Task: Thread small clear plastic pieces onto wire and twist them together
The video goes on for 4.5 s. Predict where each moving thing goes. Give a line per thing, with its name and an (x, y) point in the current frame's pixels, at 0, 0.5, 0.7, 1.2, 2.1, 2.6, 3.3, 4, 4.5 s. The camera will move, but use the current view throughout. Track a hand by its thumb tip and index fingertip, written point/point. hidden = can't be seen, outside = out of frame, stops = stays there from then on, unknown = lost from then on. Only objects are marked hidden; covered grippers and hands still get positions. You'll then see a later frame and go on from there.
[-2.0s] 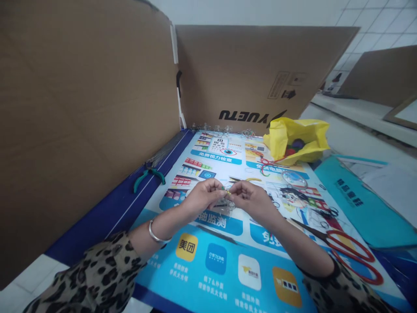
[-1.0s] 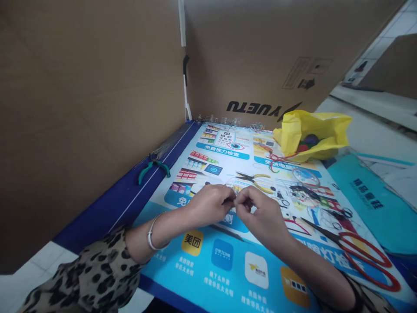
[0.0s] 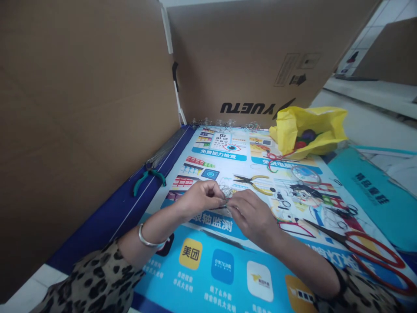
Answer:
silver wire craft with colored plastic pieces: (226, 202) (226, 211) (226, 213) (227, 200) (228, 204) (227, 200) (228, 195) (230, 195) (229, 198)
left hand: (227, 203)/(220, 200) (221, 201)/(224, 206) (223, 201)/(226, 208) (218, 191)/(222, 195) (229, 203)/(226, 208) (225, 201)/(224, 205) (221, 201)/(225, 205) (220, 203)/(223, 212) (226, 203)/(223, 202)
right hand: (232, 207)/(226, 209) (234, 201)/(225, 199) (233, 203)/(226, 208) (238, 204)/(235, 206) (237, 207)/(233, 210) (234, 207)/(232, 210) (233, 204)/(229, 206) (233, 205)/(229, 206) (234, 205)/(230, 210)

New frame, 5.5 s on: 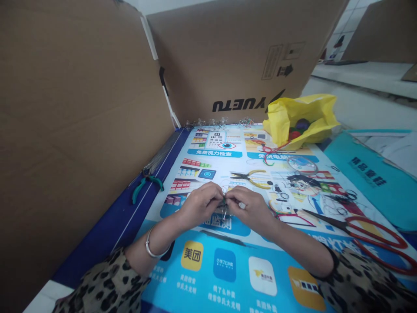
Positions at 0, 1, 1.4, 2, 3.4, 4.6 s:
silver wire craft with colored plastic pieces: (223, 208) (220, 193) stops
bunch of red and green plastic strands: hidden (284, 221) (279, 219) (280, 220) (285, 207) (291, 219)
left hand: (219, 198)/(222, 203) (214, 186)/(212, 187) (211, 187)/(210, 190) (213, 188)/(213, 189) (233, 207)/(242, 199) (279, 247)/(285, 224)
right hand: (231, 200)/(226, 203) (283, 195)/(288, 203) (291, 211)/(288, 215) (299, 214)/(293, 216) (291, 205)/(293, 202) (315, 224)/(315, 228)

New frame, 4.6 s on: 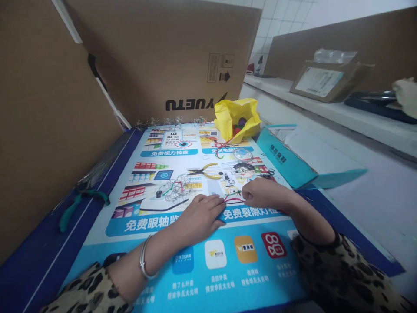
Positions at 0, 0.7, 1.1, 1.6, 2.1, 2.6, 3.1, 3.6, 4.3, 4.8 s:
bunch of red and green plastic strands: (233, 199) (235, 194) (228, 198) (218, 206) (206, 198) stops
left hand: (226, 225)/(230, 205) (225, 223)/(229, 205) (218, 208)/(217, 201) (215, 212)/(214, 215) (206, 221)/(206, 221) (183, 214)/(188, 213) (181, 215)/(182, 217) (164, 195)/(168, 191) (167, 192)/(170, 190) (163, 197)/(166, 194)
right hand: (248, 199)/(249, 202) (262, 181)/(261, 183) (243, 192)/(242, 195) (230, 205)/(230, 209) (209, 219)/(200, 208) (196, 210)/(187, 209) (184, 218)/(170, 214) (191, 183)/(189, 185) (187, 186)/(182, 179) (185, 187)/(184, 184)

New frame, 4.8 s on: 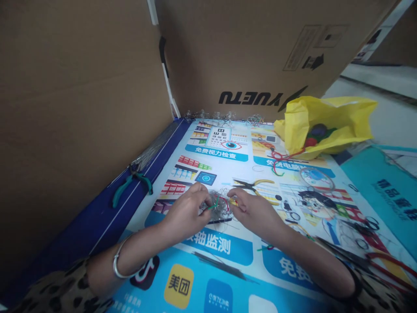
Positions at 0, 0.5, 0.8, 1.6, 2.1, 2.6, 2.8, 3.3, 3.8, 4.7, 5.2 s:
silver wire craft with colored plastic pieces: (220, 206) (222, 203) (223, 200) (220, 196) (225, 201) (223, 199) (223, 198) (222, 199) (223, 202) (225, 201) (230, 209)
left hand: (205, 209)/(210, 208) (203, 201)/(209, 202) (201, 200)/(207, 199) (203, 195)/(205, 197) (204, 200)/(209, 199) (199, 200)/(210, 194) (197, 198)/(208, 191) (195, 195)/(205, 192) (191, 194)/(200, 193) (204, 200)/(200, 194) (223, 213)/(223, 204)
right hand: (231, 203)/(229, 197) (239, 192)/(242, 196) (247, 189)/(247, 194) (238, 203)/(231, 192) (238, 205)/(232, 193) (242, 196)/(241, 188) (242, 195)/(242, 189) (241, 195)/(241, 190) (240, 198)/(237, 193) stops

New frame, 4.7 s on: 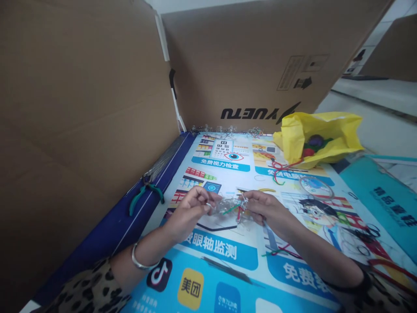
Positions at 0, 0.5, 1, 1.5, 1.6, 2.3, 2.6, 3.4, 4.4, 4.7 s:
silver wire craft with colored plastic pieces: (230, 209) (236, 216) (235, 217) (229, 215) (228, 213) (226, 214) (226, 215) (223, 208) (230, 209) (229, 213)
left hand: (211, 207)/(208, 202) (229, 219)/(228, 211) (229, 223)/(224, 220) (213, 210)/(208, 208) (212, 207)/(207, 206) (212, 209)/(212, 202) (212, 206)/(213, 201) (206, 195)/(214, 193) (211, 212)/(218, 209) (212, 224)/(225, 208)
right hand: (244, 202)/(241, 200) (243, 204)/(240, 201) (242, 206)/(240, 202) (245, 208)/(241, 207) (245, 209)/(241, 206) (242, 210)/(239, 208) (244, 211)/(240, 207) (244, 210)/(242, 209) (247, 207)/(246, 205) (246, 207)/(245, 205)

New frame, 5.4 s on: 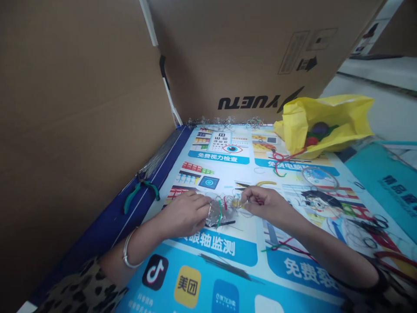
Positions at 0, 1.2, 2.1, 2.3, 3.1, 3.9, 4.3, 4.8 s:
silver wire craft with colored plastic pieces: (224, 210) (220, 209) (220, 207) (218, 206) (218, 210) (218, 213) (216, 212) (214, 214)
left hand: (204, 220)/(216, 214) (214, 210)/(207, 207) (212, 210)/(204, 201) (212, 207)/(205, 196) (208, 207)/(202, 208) (209, 212)/(197, 207) stops
right hand: (246, 206)/(242, 204) (247, 209)/(240, 209) (252, 206)/(241, 205) (253, 205)/(241, 207) (249, 208)/(242, 213) (251, 206)/(239, 209) (244, 214)/(239, 219) (241, 210)/(233, 202)

